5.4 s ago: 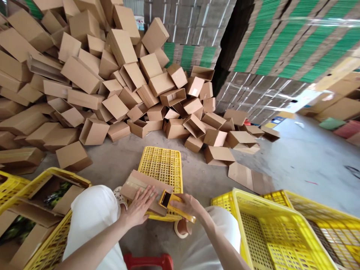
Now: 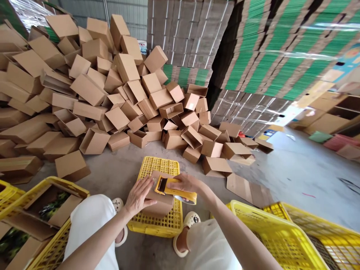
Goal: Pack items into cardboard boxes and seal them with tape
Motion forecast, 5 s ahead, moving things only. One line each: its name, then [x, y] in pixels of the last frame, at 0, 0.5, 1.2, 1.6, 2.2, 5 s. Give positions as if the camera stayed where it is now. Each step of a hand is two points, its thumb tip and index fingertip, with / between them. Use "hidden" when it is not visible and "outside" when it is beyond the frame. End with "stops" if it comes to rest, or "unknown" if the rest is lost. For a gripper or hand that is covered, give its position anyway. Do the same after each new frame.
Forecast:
yellow tape dispenser: [175, 189] [182, 192] [189, 195] [198, 198] [194, 201] [163, 196]
small closed cardboard box: [156, 197] [160, 197] [162, 194] [161, 194] [161, 193] [162, 203]
left hand: [156, 201]/[154, 180] [159, 204]/[165, 187] [169, 208]/[172, 185] [167, 207]/[171, 185] [172, 208]/[177, 185] [150, 202]/[151, 186]
right hand: [168, 185]/[173, 189] [173, 189]/[178, 192] [180, 191]/[185, 194] [190, 195]/[192, 197] [190, 197]/[190, 200] [157, 191]/[162, 196]

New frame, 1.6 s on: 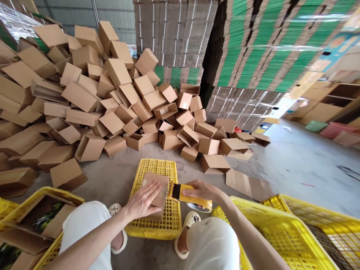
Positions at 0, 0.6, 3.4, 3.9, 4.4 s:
yellow tape dispenser: [189, 196] [185, 199] [157, 197] [163, 200] [165, 200]
small closed cardboard box: [153, 195] [153, 194] [157, 204] [158, 205] [161, 205]
left hand: [160, 208]/[162, 185] [165, 208]/[169, 184] [145, 205]/[145, 187] [149, 210]/[149, 189] [153, 218]/[152, 191]
right hand: [181, 193]/[184, 195] [181, 196]/[182, 198] [151, 192]/[156, 197] [159, 196]/[161, 199] [160, 197]/[164, 201]

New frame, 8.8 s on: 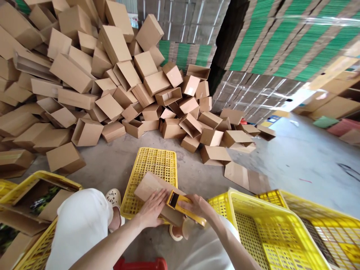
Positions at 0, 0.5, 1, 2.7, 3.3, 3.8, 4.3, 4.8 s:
yellow tape dispenser: hidden [189, 210] [195, 213] [204, 219] [204, 219] [197, 197] [164, 192] [178, 196]
small closed cardboard box: [160, 198] [160, 198] [161, 198] [161, 197] [160, 196] [171, 205] [157, 205] [163, 206]
left hand: [164, 221]/[170, 194] [166, 227]/[174, 198] [166, 226]/[175, 200] [172, 230]/[182, 205] [177, 229]/[187, 196] [170, 218]/[177, 174] [153, 199]/[149, 177] [158, 198]/[160, 176]

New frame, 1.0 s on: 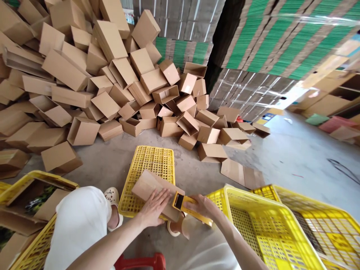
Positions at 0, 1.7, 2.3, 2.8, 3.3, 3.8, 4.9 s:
yellow tape dispenser: [191, 208] [200, 214] [200, 214] [192, 192] [161, 188] [174, 192] [183, 198]
small closed cardboard box: [158, 195] [158, 194] [157, 193] [167, 200] [154, 201] [160, 201] [162, 207]
left hand: [163, 221]/[172, 196] [170, 225]/[179, 200] [175, 224]/[184, 192] [167, 213]/[174, 171] [150, 195]/[146, 174] [155, 194]/[157, 173] [166, 203]/[171, 179]
right hand: [185, 204]/[189, 206] [194, 208]/[197, 210] [193, 210]/[199, 214] [184, 186]/[191, 191] [149, 182]/[157, 185] [165, 185]/[174, 190] [175, 190]/[184, 198]

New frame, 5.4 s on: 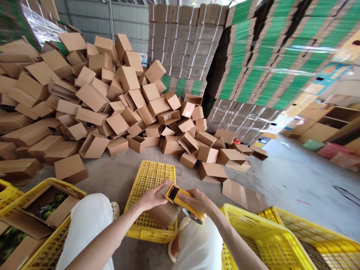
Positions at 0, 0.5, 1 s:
yellow tape dispenser: [185, 202] [185, 204] [191, 209]
left hand: [168, 203]/[167, 181] [166, 220]/[172, 187] [167, 224]/[179, 192]
right hand: [179, 195]/[184, 203] [180, 197]/[186, 205] [186, 201]/[192, 209]

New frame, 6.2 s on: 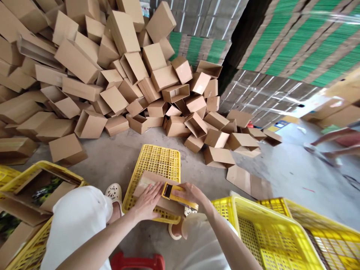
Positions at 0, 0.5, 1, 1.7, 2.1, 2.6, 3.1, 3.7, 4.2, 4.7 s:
yellow tape dispenser: [179, 197] [184, 198] [185, 200] [190, 204] [194, 205] [198, 207] [202, 211] [205, 211] [210, 211] [218, 211]
small closed cardboard box: [160, 194] [159, 194] [160, 194] [160, 194] [159, 194] [160, 194] [160, 195] [160, 195] [160, 194] [180, 205]
left hand: [159, 214]/[165, 187] [157, 213]/[165, 186] [161, 217]/[170, 188] [169, 220]/[174, 191] [168, 219]/[174, 192] [176, 224]/[180, 195] [180, 227]/[183, 198] [178, 226]/[184, 200] [178, 224]/[188, 190] [181, 224]/[195, 182]
right hand: [175, 194]/[177, 193] [180, 196]/[180, 195] [180, 197]/[181, 197] [185, 199]/[185, 200] unknown

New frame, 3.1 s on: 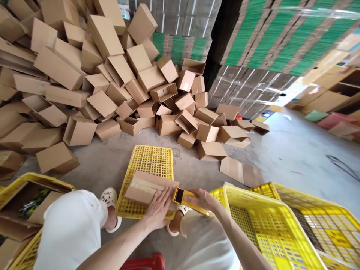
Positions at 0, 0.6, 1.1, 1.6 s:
yellow tape dispenser: [190, 201] [193, 201] [196, 199] [200, 197]
small closed cardboard box: [151, 191] [151, 192] [151, 191] [167, 198]
left hand: [172, 220]/[173, 192] [170, 219]/[174, 194] [170, 217]/[179, 184] [169, 215]/[181, 174]

